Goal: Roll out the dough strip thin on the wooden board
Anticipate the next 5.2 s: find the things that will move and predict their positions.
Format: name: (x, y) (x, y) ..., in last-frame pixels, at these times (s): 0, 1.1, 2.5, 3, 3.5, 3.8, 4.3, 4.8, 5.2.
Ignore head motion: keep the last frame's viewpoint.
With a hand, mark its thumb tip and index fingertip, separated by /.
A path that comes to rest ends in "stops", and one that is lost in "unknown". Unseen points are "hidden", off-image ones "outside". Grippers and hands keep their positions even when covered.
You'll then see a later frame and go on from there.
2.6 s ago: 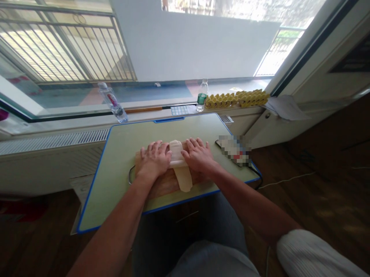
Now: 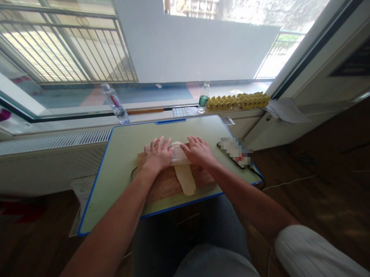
wooden rolling pin: (178, 162) (180, 177) (178, 172) (177, 180) (170, 178) (171, 169) (171, 163) (174, 170) (181, 163)
left hand: (172, 148)/(169, 140) (178, 176)/(174, 161) (172, 163)/(171, 151) (172, 186)/(173, 176) (169, 181)/(166, 168) (168, 162)/(164, 153) (167, 151)/(164, 146) (168, 174)/(169, 169) (176, 158)/(171, 151)
right hand: (182, 144)/(187, 137) (188, 172)/(192, 157) (186, 160)/(187, 148) (195, 175)/(193, 164) (186, 160)/(189, 150) (182, 150)/(186, 141) (179, 141)/(183, 136) (191, 155)/(192, 149) (193, 151)/(196, 145)

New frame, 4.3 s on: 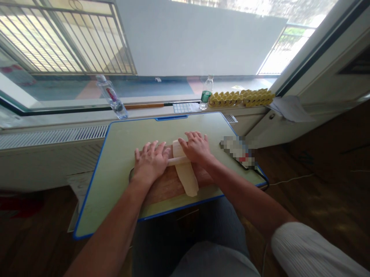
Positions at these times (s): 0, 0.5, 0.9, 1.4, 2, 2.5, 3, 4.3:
wooden rolling pin: (172, 162) (175, 169) (183, 162) (181, 155) (180, 153) (186, 162) (182, 152) (189, 170)
left hand: (168, 150)/(164, 143) (169, 174)/(170, 169) (177, 157)/(172, 149) (173, 143)/(167, 136) (174, 139)/(169, 134) (181, 159)/(173, 147) (177, 139)/(171, 134) (185, 174)/(180, 158)
right hand: (180, 139)/(185, 134) (193, 155)/(194, 147) (195, 150)/(198, 144) (189, 139)/(192, 132) (186, 133)/(191, 128) (196, 151)/(198, 142) (190, 138)/(191, 132) (200, 170)/(202, 155)

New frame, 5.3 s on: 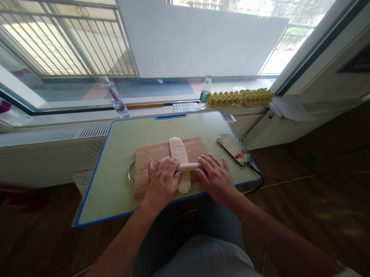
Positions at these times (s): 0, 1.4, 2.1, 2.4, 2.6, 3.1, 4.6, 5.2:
wooden rolling pin: (185, 167) (167, 176) (168, 171) (168, 170) (170, 158) (163, 186) (163, 181) (163, 177)
left hand: (179, 172)/(180, 164) (168, 175)/(166, 160) (169, 169)/(166, 156) (169, 165)/(165, 153) (168, 144)/(165, 137) (171, 198)/(168, 175) (172, 179)/(171, 162) (172, 174)/(172, 161)
right hand: (199, 169)/(197, 159) (181, 163)/(185, 149) (179, 158)/(184, 145) (177, 155)/(184, 142) (175, 137)/(184, 128) (183, 183)/(185, 164) (180, 164)/(183, 150) (178, 163)/(182, 150)

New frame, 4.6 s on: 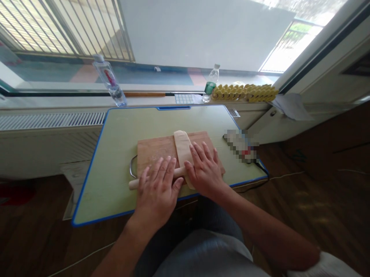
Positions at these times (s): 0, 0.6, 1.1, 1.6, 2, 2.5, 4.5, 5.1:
wooden rolling pin: (168, 176) (169, 172) (184, 168) (184, 152) (184, 164) (182, 154) (191, 160) (199, 154)
left hand: (179, 175)/(177, 157) (179, 169)/(177, 155) (193, 170)/(191, 161) (175, 143)/(170, 136) (180, 167)/(171, 153) (178, 144)/(172, 138) (173, 137)/(170, 138) (182, 129)/(176, 124)
right hand: (187, 159)/(190, 144) (185, 158)/(188, 144) (200, 153)/(200, 145) (199, 136)/(199, 132) (201, 157)/(201, 145) (194, 144)/(195, 138) (210, 165)/(204, 158) (214, 162)/(213, 155)

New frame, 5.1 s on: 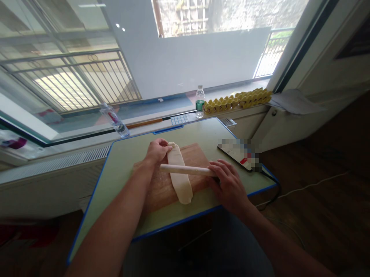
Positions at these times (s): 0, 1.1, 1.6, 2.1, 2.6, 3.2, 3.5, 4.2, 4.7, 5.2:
wooden rolling pin: (191, 170) (195, 176) (195, 174) (191, 176) (166, 201) (167, 195) (183, 182) (184, 176) stops
pale dough strip: (179, 172) (174, 162) (169, 164) (166, 178) (166, 170) (170, 171) (175, 176) (174, 174) (173, 178) (173, 178)
wooden cutting board with metal handle: (173, 176) (173, 176) (173, 176) (173, 176) (162, 175) (170, 181) (173, 185) (176, 177) stops
left hand: (175, 147)/(169, 145) (165, 143)/(158, 139) (150, 150)/(151, 145) (144, 189)/(143, 183) (146, 164)/(145, 162) (170, 150)/(171, 148) (171, 152)/(175, 151) (161, 162)/(170, 153) (158, 162)/(162, 158) (162, 174)/(166, 165)
right hand: (208, 177)/(206, 169) (211, 184)/(210, 175) (211, 183)/(210, 175) (210, 183)/(209, 177) (191, 209)/(188, 204) (187, 214)/(185, 209) (197, 200)/(198, 198) (204, 183)/(199, 177) (201, 182)/(196, 173) (199, 168)/(199, 167)

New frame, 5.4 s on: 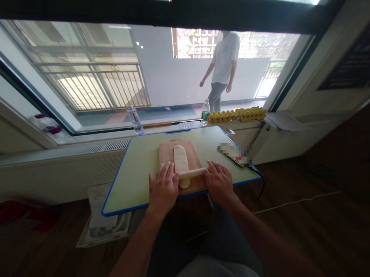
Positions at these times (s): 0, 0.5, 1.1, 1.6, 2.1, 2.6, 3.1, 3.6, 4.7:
wooden rolling pin: (190, 174) (190, 167) (188, 165) (190, 178) (185, 177) (184, 175) (187, 175) (179, 181) (182, 183)
left hand: (177, 175)/(176, 162) (177, 160)/(177, 153) (176, 158)/(174, 152) (177, 178)/(174, 165) (172, 167)/(174, 158) (173, 163)/(176, 155) (175, 161)/(178, 155) (170, 167)/(173, 161) (169, 182)/(163, 167)
right hand: (207, 170)/(207, 161) (202, 162)/(203, 157) (196, 159)/(200, 153) (201, 184)/(202, 170) (193, 191)/(190, 176) (191, 188)/(192, 172) (188, 187)/(195, 170) (183, 207)/(184, 183) (197, 189)/(192, 184)

